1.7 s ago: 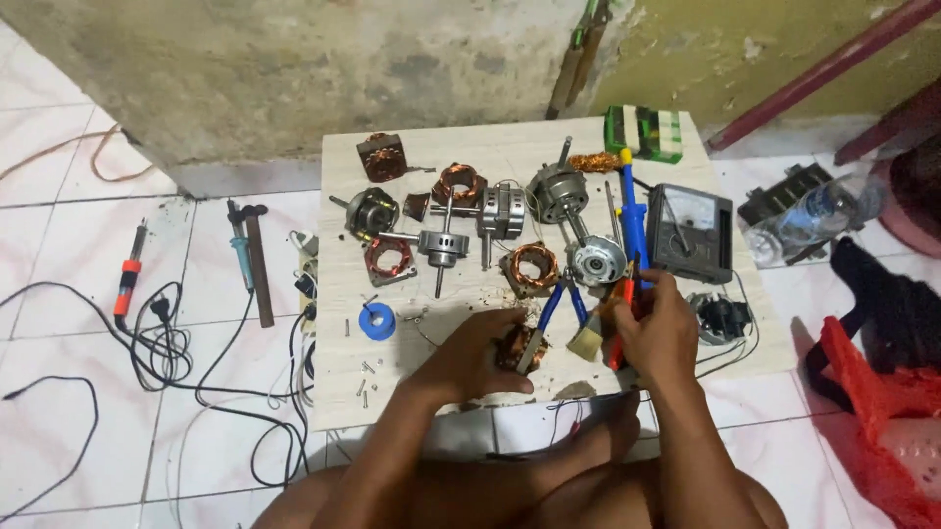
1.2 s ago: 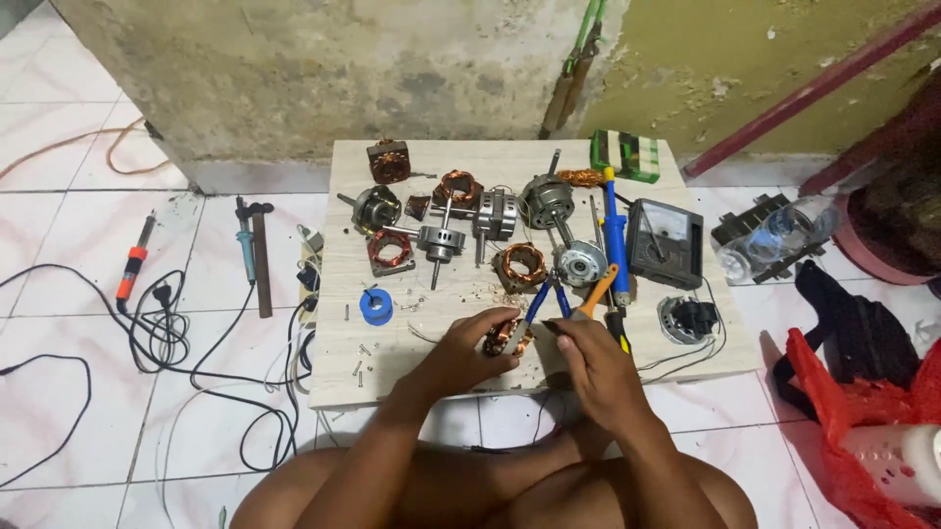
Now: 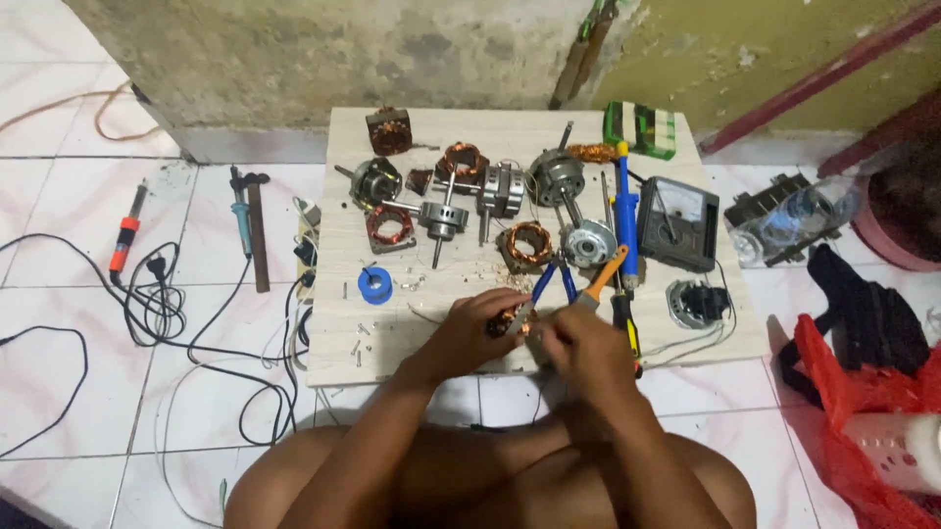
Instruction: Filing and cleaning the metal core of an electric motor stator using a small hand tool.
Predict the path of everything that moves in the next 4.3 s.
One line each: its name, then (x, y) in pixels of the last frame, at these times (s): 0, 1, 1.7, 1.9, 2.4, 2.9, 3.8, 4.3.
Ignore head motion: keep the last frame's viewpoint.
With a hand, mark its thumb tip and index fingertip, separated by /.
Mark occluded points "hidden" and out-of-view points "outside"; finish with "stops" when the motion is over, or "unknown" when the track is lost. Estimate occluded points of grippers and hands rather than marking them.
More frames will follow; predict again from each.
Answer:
red-handled utility knife: (556, 336) (554, 338) (553, 335) (558, 318) (555, 340) (565, 326) (560, 337) (566, 315)
right hand: (540, 333)/(554, 337) (539, 335)/(546, 339) (541, 333)/(545, 333) (545, 321)/(552, 318) (534, 341)/(541, 337) (550, 320)/(554, 323) (543, 338)/(544, 335) (553, 313)/(557, 314)

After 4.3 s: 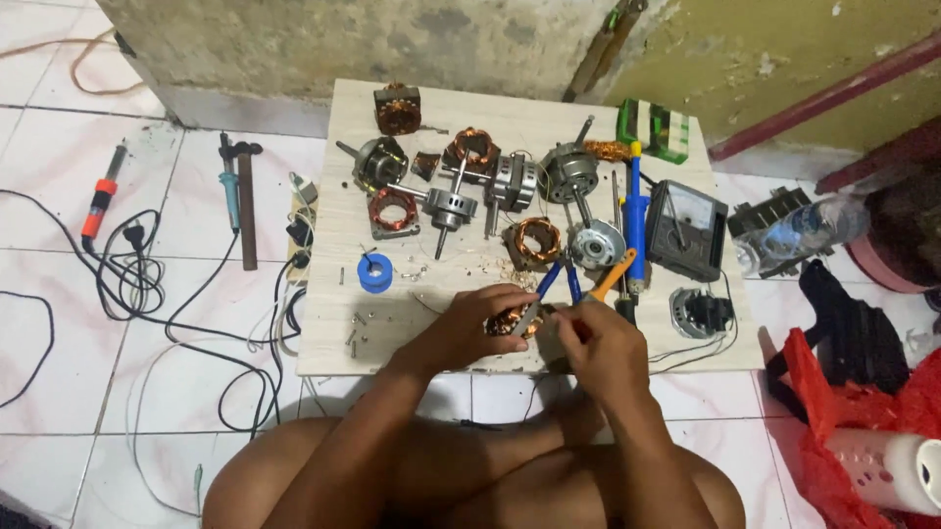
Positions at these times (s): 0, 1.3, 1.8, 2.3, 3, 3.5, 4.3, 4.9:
red-handled utility knife: (573, 323) (570, 315) (554, 349) (573, 324) (566, 329) (559, 356) (559, 327) (546, 343)
right hand: (559, 321)/(563, 322) (553, 308)/(567, 314) (529, 344)/(534, 345) (559, 317)/(563, 316) (553, 325)/(561, 326) (535, 348)/(544, 353) (546, 322)/(557, 323) (524, 336)/(531, 334)

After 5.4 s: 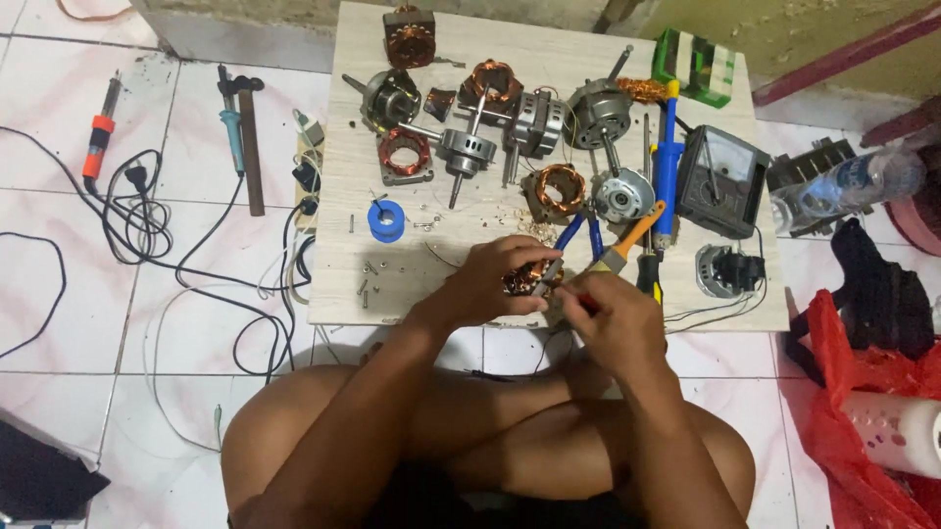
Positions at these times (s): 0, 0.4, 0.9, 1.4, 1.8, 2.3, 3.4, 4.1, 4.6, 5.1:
red-handled utility knife: (581, 300) (597, 293) (597, 292) (596, 296) (589, 302) (620, 281) (667, 322) (731, 302) (680, 284) (680, 284)
orange-handled paintbrush: (629, 241) (629, 241) (629, 241) (629, 241) (629, 241) (629, 241) (629, 241) (629, 241) (655, 242) (688, 259)
right hand: (563, 297)/(571, 292) (576, 287)/(590, 285) (577, 278)/(589, 279) (578, 280)/(589, 280) (564, 284)/(575, 280) (593, 264)/(603, 264) (666, 268)/(672, 251) (672, 246)/(687, 240) (610, 265)/(651, 241) (654, 268)/(666, 245)

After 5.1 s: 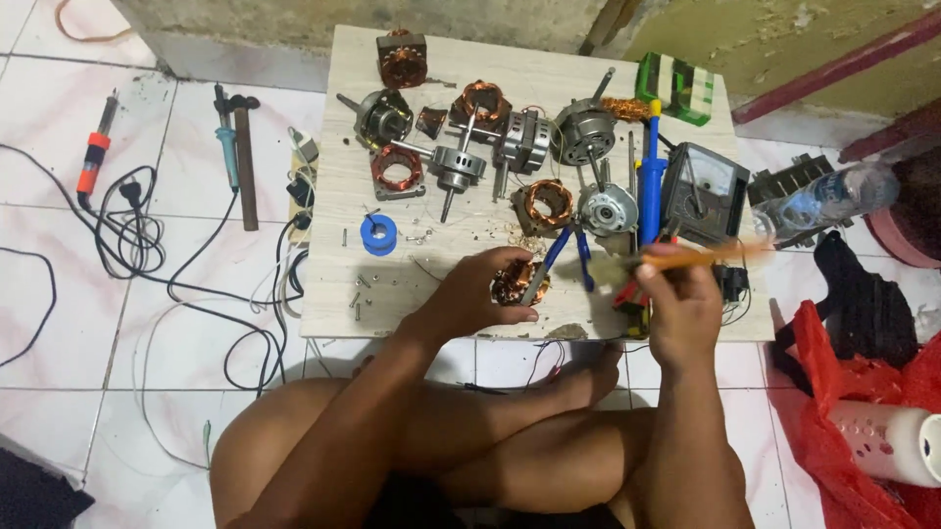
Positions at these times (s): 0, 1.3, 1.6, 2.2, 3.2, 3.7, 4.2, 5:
red-handled utility knife: (635, 285) (635, 285) (635, 285) (655, 270) (555, 297) (554, 304) (560, 309) (561, 311)
orange-handled paintbrush: (669, 262) (635, 315) (668, 253) (604, 272) stops
right hand: (640, 273)/(651, 251) (614, 317)/(600, 316) (641, 258)/(664, 241) (628, 285)/(668, 264) (555, 320)/(559, 298) (550, 321)/(541, 305) (550, 325)/(543, 308) (554, 328)/(548, 311)

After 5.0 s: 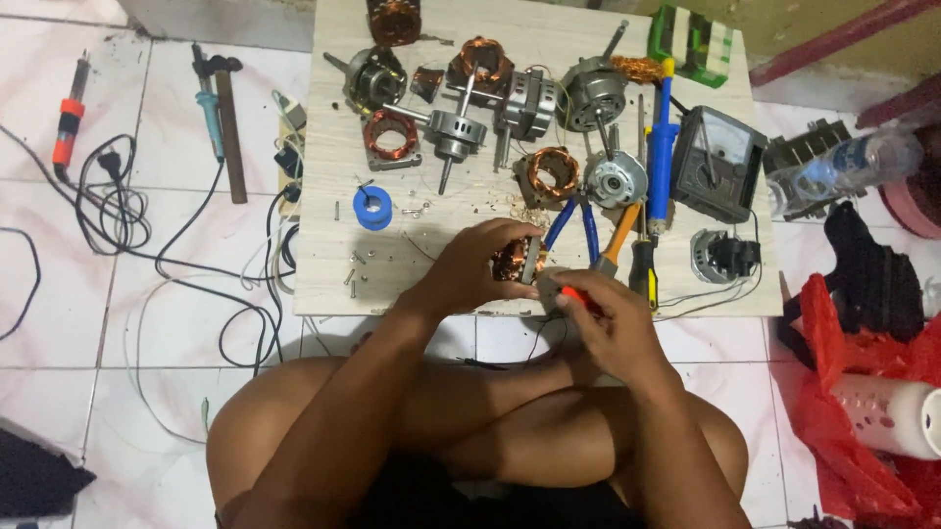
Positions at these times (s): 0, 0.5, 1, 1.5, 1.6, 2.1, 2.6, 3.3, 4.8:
red-handled utility knife: (576, 297) (558, 304) (552, 303) (554, 295) (553, 290) (569, 300) (577, 304) (574, 307) (594, 310)

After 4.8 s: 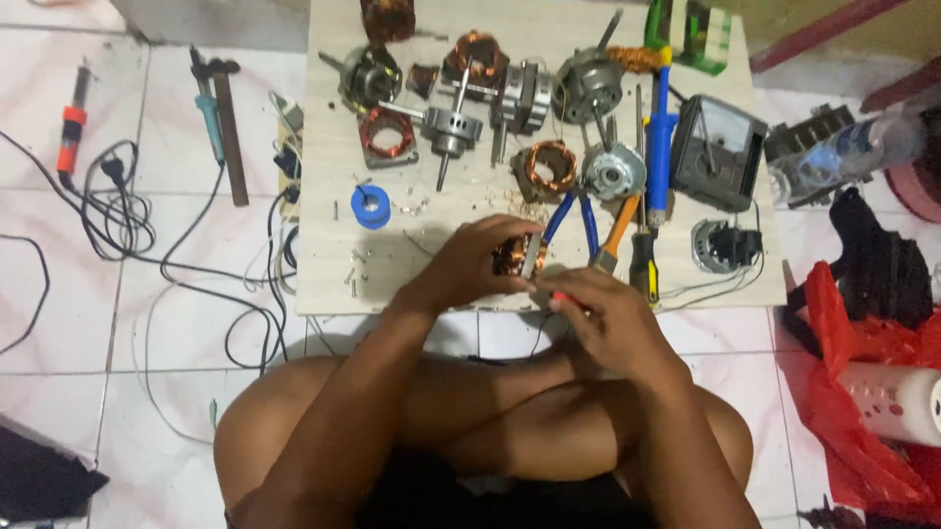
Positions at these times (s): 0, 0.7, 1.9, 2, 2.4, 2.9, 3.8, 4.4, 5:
copper-wound motor stator with grey core: (520, 256) (521, 250) (525, 254) (525, 257) (529, 258) (529, 258) (526, 255) (495, 266) (540, 284)
red-handled utility knife: (563, 298) (562, 289) (569, 299) (571, 303) (577, 305) (598, 283) (666, 220) (661, 267) (661, 267)
orange-handled paintbrush: (616, 235) (616, 235) (616, 235) (616, 235) (616, 235) (616, 235) (616, 235) (583, 242) (608, 257)
left hand: (540, 299)/(545, 226) (541, 293)/(544, 222) (544, 300)/(548, 228) (544, 303)/(547, 231) (543, 299)/(547, 230) (544, 300)/(549, 228) (474, 202)/(496, 181) (499, 305)/(507, 239) (534, 320)/(552, 257)
right hand: (553, 301)/(539, 288) (555, 288)/(538, 274) (552, 300)/(544, 284) (554, 306)/(542, 289) (557, 307)/(546, 290) (580, 288)/(576, 262) (591, 254)/(620, 253) (573, 272)/(578, 243) (618, 276)/(625, 269)

